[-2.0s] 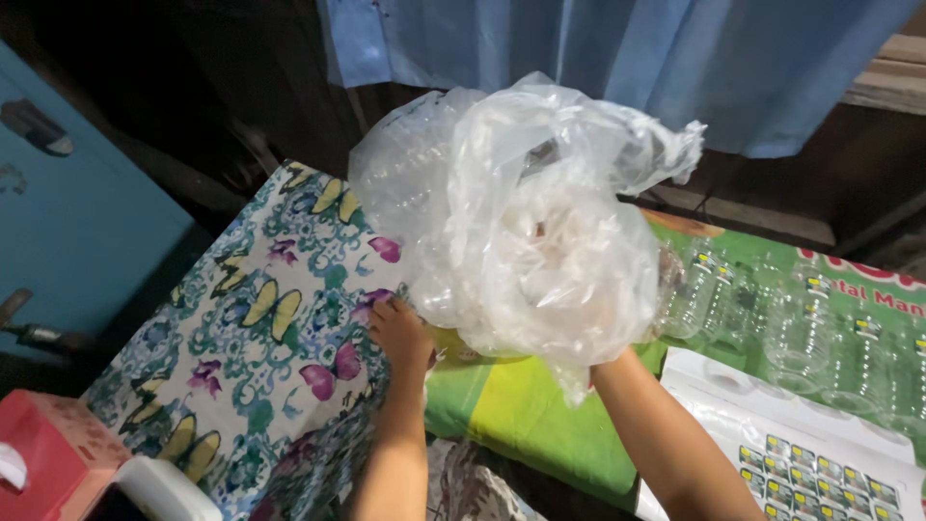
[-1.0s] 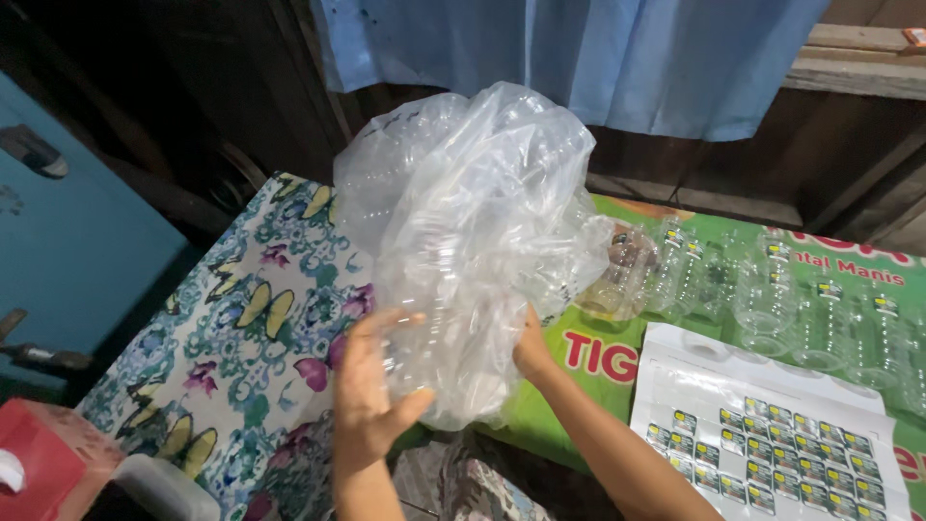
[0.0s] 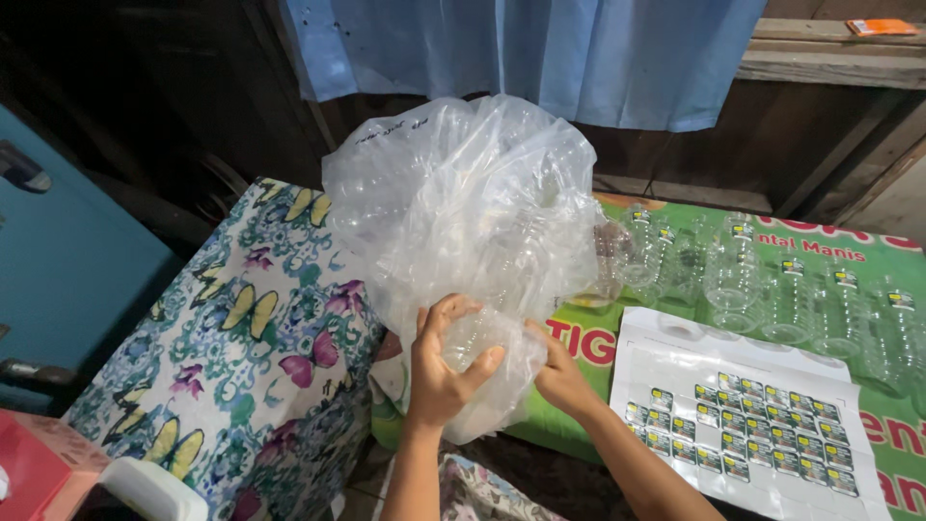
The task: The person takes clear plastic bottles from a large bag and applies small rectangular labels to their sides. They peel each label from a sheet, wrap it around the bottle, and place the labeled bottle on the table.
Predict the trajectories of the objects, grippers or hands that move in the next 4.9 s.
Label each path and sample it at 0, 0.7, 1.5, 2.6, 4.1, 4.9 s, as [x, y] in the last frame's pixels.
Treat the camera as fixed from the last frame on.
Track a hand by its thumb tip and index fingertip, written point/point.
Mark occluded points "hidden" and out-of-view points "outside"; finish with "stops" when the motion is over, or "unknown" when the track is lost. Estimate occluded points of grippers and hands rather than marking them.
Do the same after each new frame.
large clear plastic bag: [463, 253] [482, 257] [482, 257] [482, 257] [467, 240] [475, 235]
clear plastic bottle: [477, 340] [529, 359] [609, 339] [614, 332] stops
left hand: [495, 354]/[469, 301] [556, 384]/[514, 313] [595, 373]/[575, 325] [601, 370]/[581, 312] [491, 230]/[449, 163] [414, 163]/[422, 120]
right hand: [516, 361]/[506, 331] [559, 369]/[593, 280] [581, 361]/[639, 323] [636, 405]/[688, 323] [499, 175]/[491, 183] [471, 291]/[536, 233]

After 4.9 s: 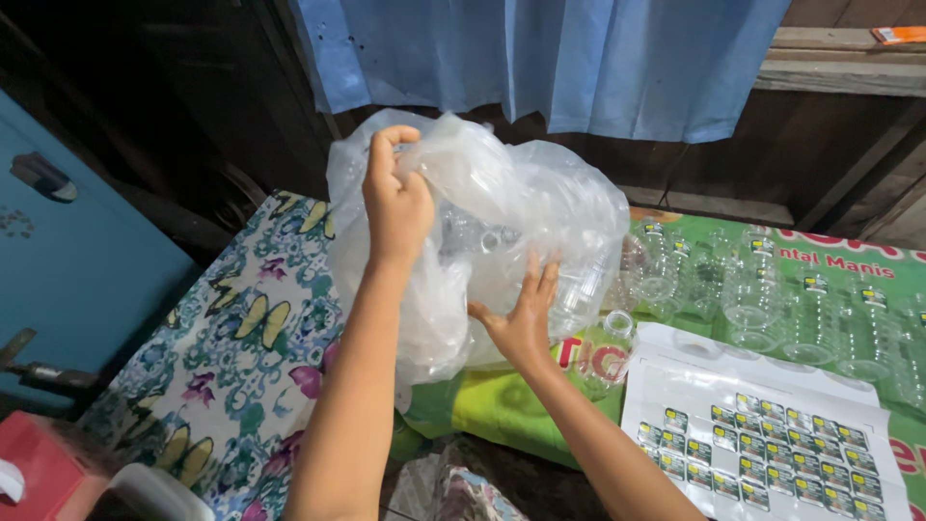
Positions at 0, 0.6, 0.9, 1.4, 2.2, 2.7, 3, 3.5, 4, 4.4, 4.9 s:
large clear plastic bag: [470, 253] [441, 247] [427, 257] [430, 260] [426, 268] [431, 277] [429, 283] [420, 283] [409, 277] [408, 269] [408, 269]
left hand: [407, 181]/[415, 139] [439, 279]/[451, 220] [298, 219]/[283, 182] [359, 224]/[362, 187] [459, 338]/[441, 298] [454, 310]/[452, 269] [445, 289]/[440, 226] [512, 329]/[503, 289] [566, 285]/[542, 234] [603, 293]/[603, 269] [643, 418]/[637, 391]
right hand: [469, 307]/[536, 250] [485, 316]/[511, 259] [475, 308]/[506, 243] [456, 300]/[455, 251] [487, 266]/[455, 236] [487, 271]/[487, 240] [491, 373]/[496, 323] [529, 371]/[522, 339] [610, 451]/[599, 429] [675, 446]/[671, 411] [839, 496]/[822, 437]

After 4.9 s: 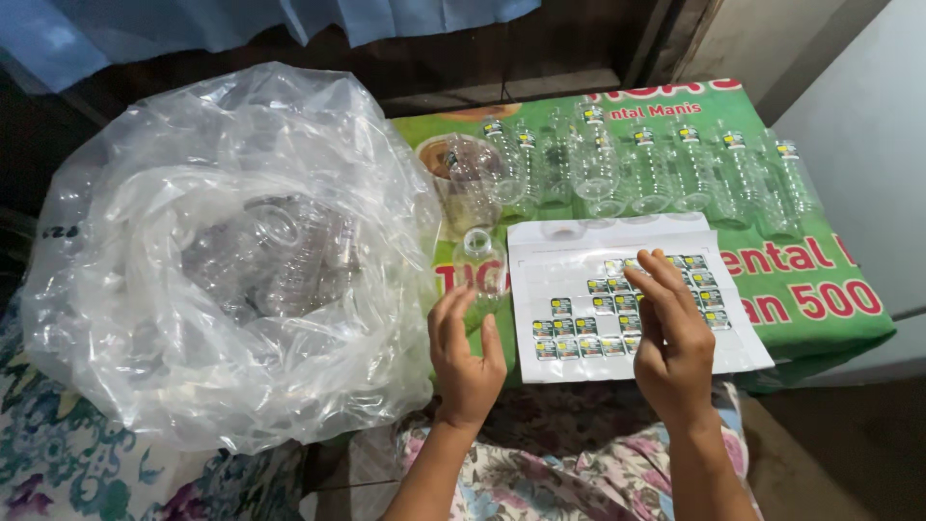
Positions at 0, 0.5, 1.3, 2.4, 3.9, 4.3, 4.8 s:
small black and yellow label: [561, 305] [561, 305] [561, 305] [561, 305] [564, 308] [564, 309] [551, 324]
left hand: [489, 314]/[476, 292] [558, 344]/[560, 329] [561, 325]/[554, 300] [550, 321]/[550, 295] [556, 316]/[548, 305] [556, 316]/[548, 308] [536, 324]/[533, 322]
right hand: [652, 316]/[628, 273] [596, 324]/[599, 309] [580, 327]/[583, 315] [575, 314]/[572, 302] [574, 308]/[574, 305] [573, 307]/[572, 304] [569, 306]/[566, 295]

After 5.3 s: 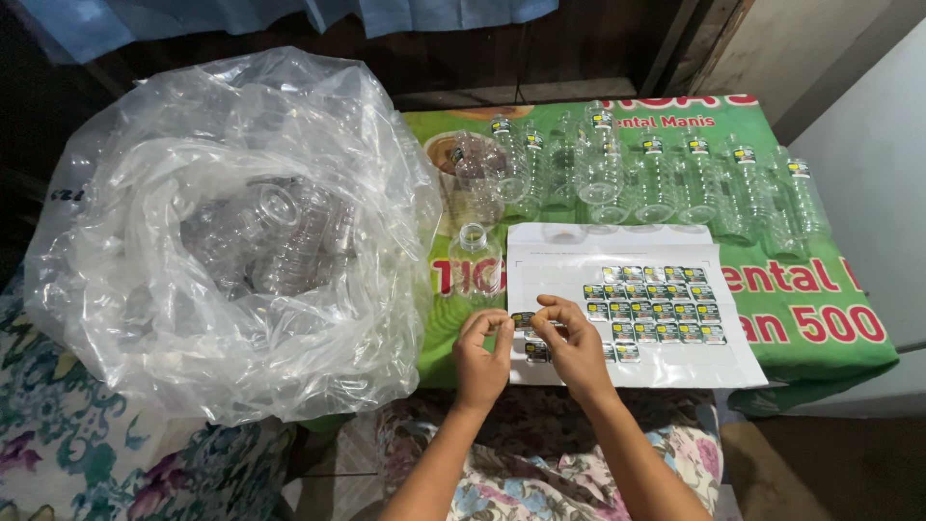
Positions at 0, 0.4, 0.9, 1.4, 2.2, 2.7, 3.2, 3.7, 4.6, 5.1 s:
clear plastic bottle: [476, 262] [473, 263] [488, 313] [527, 360] [532, 367] [520, 377] [520, 373] [513, 370] stops
small black and yellow label: [522, 318] [537, 313] [567, 305] [576, 269] [572, 273] [551, 275] [553, 275] [570, 286] [528, 354] [526, 354]
left hand: [509, 322]/[505, 319] [507, 286]/[437, 253] [479, 294]/[472, 266] [510, 346]/[505, 309] [540, 366]/[510, 312] [492, 344]/[517, 316] [511, 347]/[515, 313] [509, 352]/[498, 308] [506, 353]/[488, 302] [508, 352]/[490, 303]
right hand: [537, 321]/[535, 323] [549, 317]/[546, 319] [581, 315]/[577, 309] [525, 355]/[575, 281] [540, 340]/[575, 286] [533, 354]/[554, 286] [532, 347]/[555, 287] [574, 326]/[580, 302] [546, 354]/[541, 348] [544, 354]/[541, 346]

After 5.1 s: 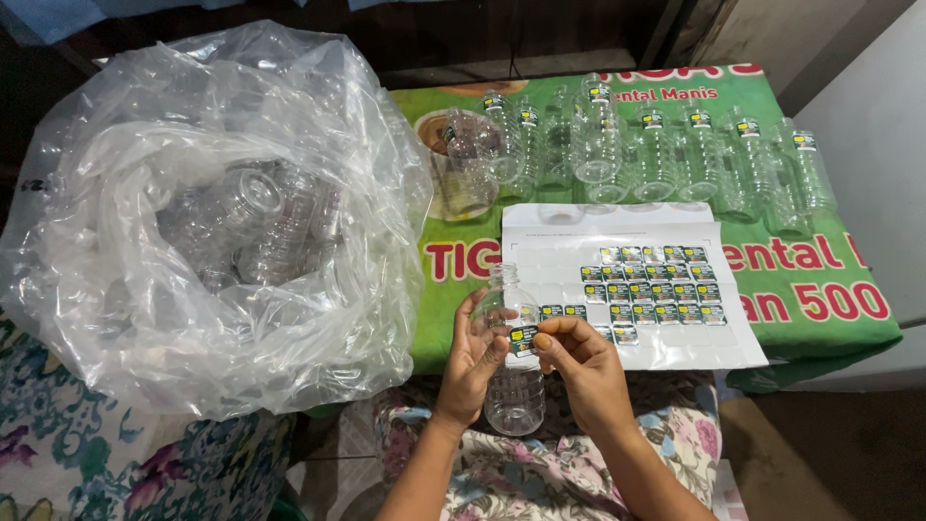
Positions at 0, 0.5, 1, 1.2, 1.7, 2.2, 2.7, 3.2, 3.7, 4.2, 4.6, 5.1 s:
clear plastic bottle: [509, 352] [510, 353] [510, 354] [509, 354] [508, 354] [507, 354] [509, 354] [507, 354] [511, 355] [522, 359] [519, 356] [514, 319]
small black and yellow label: [524, 340] [523, 341] [522, 341] [520, 339] [520, 340] [518, 343] [520, 345] [519, 344] [523, 344] [535, 351] [524, 342] [525, 305]
left hand: [505, 339]/[487, 288] [503, 336]/[488, 290] [503, 336]/[488, 289] [502, 336]/[487, 288] [499, 335]/[486, 289] [499, 335]/[485, 291] [499, 336]/[484, 293] [497, 336]/[478, 295] [501, 340]/[482, 294] [513, 347]/[498, 296] [502, 339]/[489, 292] [493, 306]/[478, 265]
right hand: [543, 339]/[540, 331] [543, 339]/[540, 330] [542, 338]/[539, 330] [542, 338]/[539, 330] [540, 337]/[537, 327] [537, 338]/[536, 328] [536, 338]/[535, 330] [545, 334]/[537, 331] [553, 334]/[549, 328] [549, 338]/[549, 332] [542, 350]/[545, 336] [505, 374]/[529, 303]

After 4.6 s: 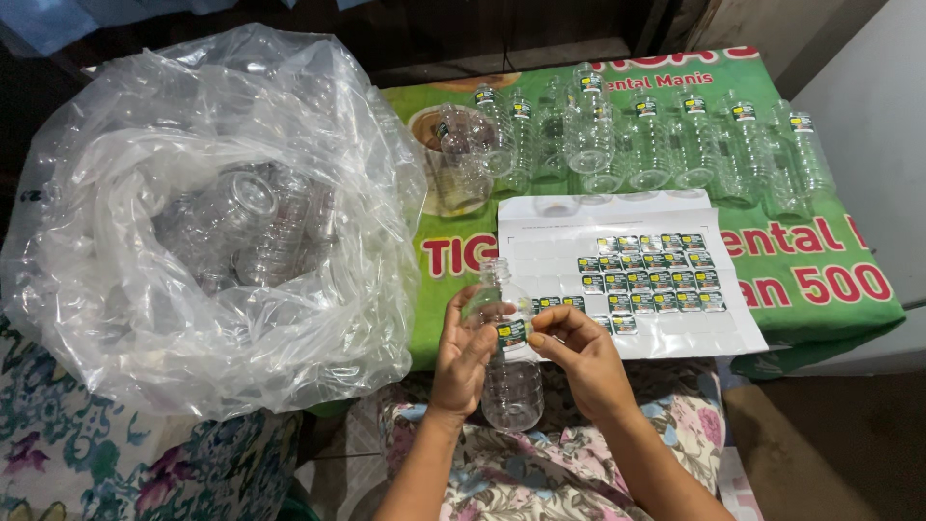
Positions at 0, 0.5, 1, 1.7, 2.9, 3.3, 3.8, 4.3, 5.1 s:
clear plastic bottle: [506, 347] [500, 311] [599, 273] [660, 109] [635, 123] stops
small black and yellow label: [511, 333] [510, 297] [609, 243] [663, 78] [630, 76] stops
clear plastic bottle: hidden hidden hidden hidden [218, 212] [218, 212] [216, 219] [259, 223] [474, 261]
left hand: [492, 331]/[479, 285] [483, 298]/[468, 258] [532, 273]/[520, 243] [534, 272]/[519, 245] [492, 271]/[488, 261] [370, 273]/[345, 257] [264, 277]/[235, 262] [296, 265]/[259, 257] [475, 265]/[459, 230]
right hand: [534, 340]/[537, 326] [497, 366]/[520, 294] [578, 297]/[605, 262] [640, 134]/[682, 123] [497, 239]/[506, 220] [379, 235]/[376, 221] [232, 214]/[265, 151] [358, 220]/[375, 182] [497, 310]/[509, 260]

